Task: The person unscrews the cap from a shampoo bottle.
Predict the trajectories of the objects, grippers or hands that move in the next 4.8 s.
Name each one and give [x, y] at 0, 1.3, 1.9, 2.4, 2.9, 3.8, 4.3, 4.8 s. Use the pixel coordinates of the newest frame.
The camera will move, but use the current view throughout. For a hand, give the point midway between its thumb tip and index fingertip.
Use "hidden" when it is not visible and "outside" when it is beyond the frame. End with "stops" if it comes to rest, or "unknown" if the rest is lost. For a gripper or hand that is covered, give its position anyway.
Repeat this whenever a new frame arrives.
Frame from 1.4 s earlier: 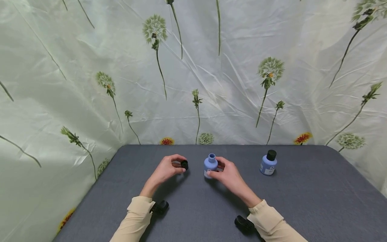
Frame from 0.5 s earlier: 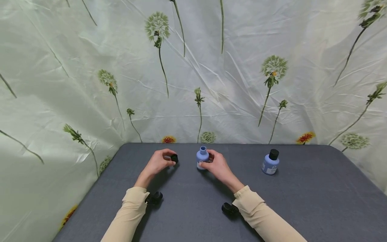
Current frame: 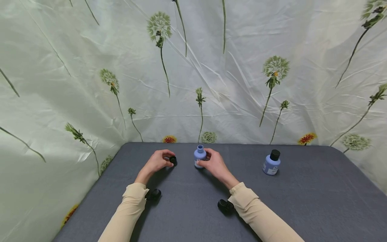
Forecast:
left hand: [171, 161] [165, 162] [171, 165] [186, 170] [198, 171] [211, 173] [220, 172] [226, 169]
right hand: [197, 156] [204, 159] [210, 161] [219, 166] [228, 171] [240, 181] [251, 184] [262, 184]

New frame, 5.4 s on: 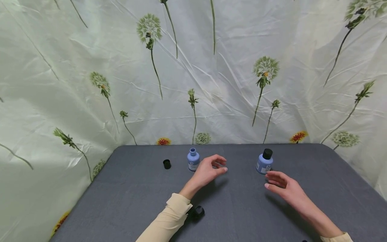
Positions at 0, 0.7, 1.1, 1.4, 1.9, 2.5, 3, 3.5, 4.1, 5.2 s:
blue shampoo bottle: [264, 164] [264, 164] [264, 164] [264, 164] [264, 164] [265, 165] [265, 165] [264, 165] [262, 166] [245, 162]
black bottle cap: [267, 154] [267, 154] [267, 154] [267, 154] [267, 154] [267, 154] [268, 153] [267, 154] [264, 154] [246, 149]
left hand: [226, 167] [234, 163] [239, 160] [245, 156] [256, 154] [267, 152] [268, 154] [270, 154] [266, 154] [247, 149]
right hand: [265, 179] [274, 173] [274, 170] [271, 166] [267, 164] [264, 163] [263, 163] [263, 164] [261, 164] [243, 159]

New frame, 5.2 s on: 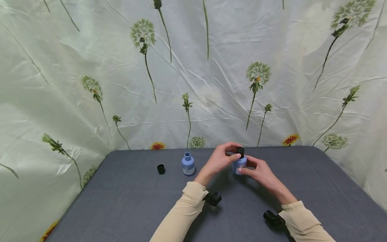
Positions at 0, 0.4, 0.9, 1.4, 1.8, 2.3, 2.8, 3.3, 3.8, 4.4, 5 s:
blue shampoo bottle: [239, 165] [233, 165] [227, 166] [221, 168] [219, 171] [218, 177] [217, 184] [218, 189] [219, 189] stops
black bottle cap: [240, 152] [233, 151] [227, 152] [221, 154] [218, 156] [217, 162] [216, 168] [216, 174] stops
left hand: [241, 152] [234, 152] [228, 152] [222, 154] [218, 157] [217, 162] [216, 169] [216, 174] stops
right hand: [238, 162] [231, 163] [224, 164] [218, 167] [215, 170] [214, 176] [213, 183] [213, 188] stops

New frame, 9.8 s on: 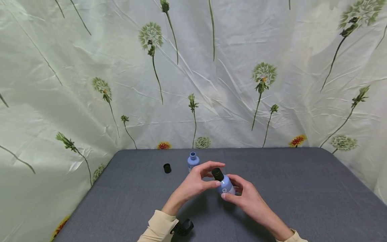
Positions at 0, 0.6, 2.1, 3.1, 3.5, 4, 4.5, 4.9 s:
left hand: [221, 175] [218, 175] [216, 175] [217, 175] [217, 175] [215, 176] stops

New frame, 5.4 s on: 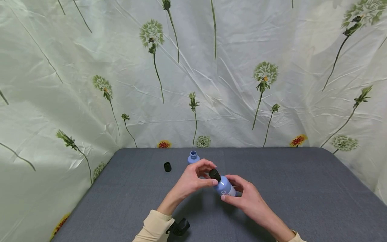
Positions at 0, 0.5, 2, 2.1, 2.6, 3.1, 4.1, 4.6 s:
blue shampoo bottle: [225, 187] [225, 187] [226, 186] [226, 186] [227, 184] [228, 183] [229, 181] [231, 180]
black bottle cap: [215, 175] [215, 175] [210, 169] [209, 170] stops
right hand: [220, 187] [221, 187] [222, 187] [223, 186] [223, 184] [224, 183] [226, 181] [226, 181]

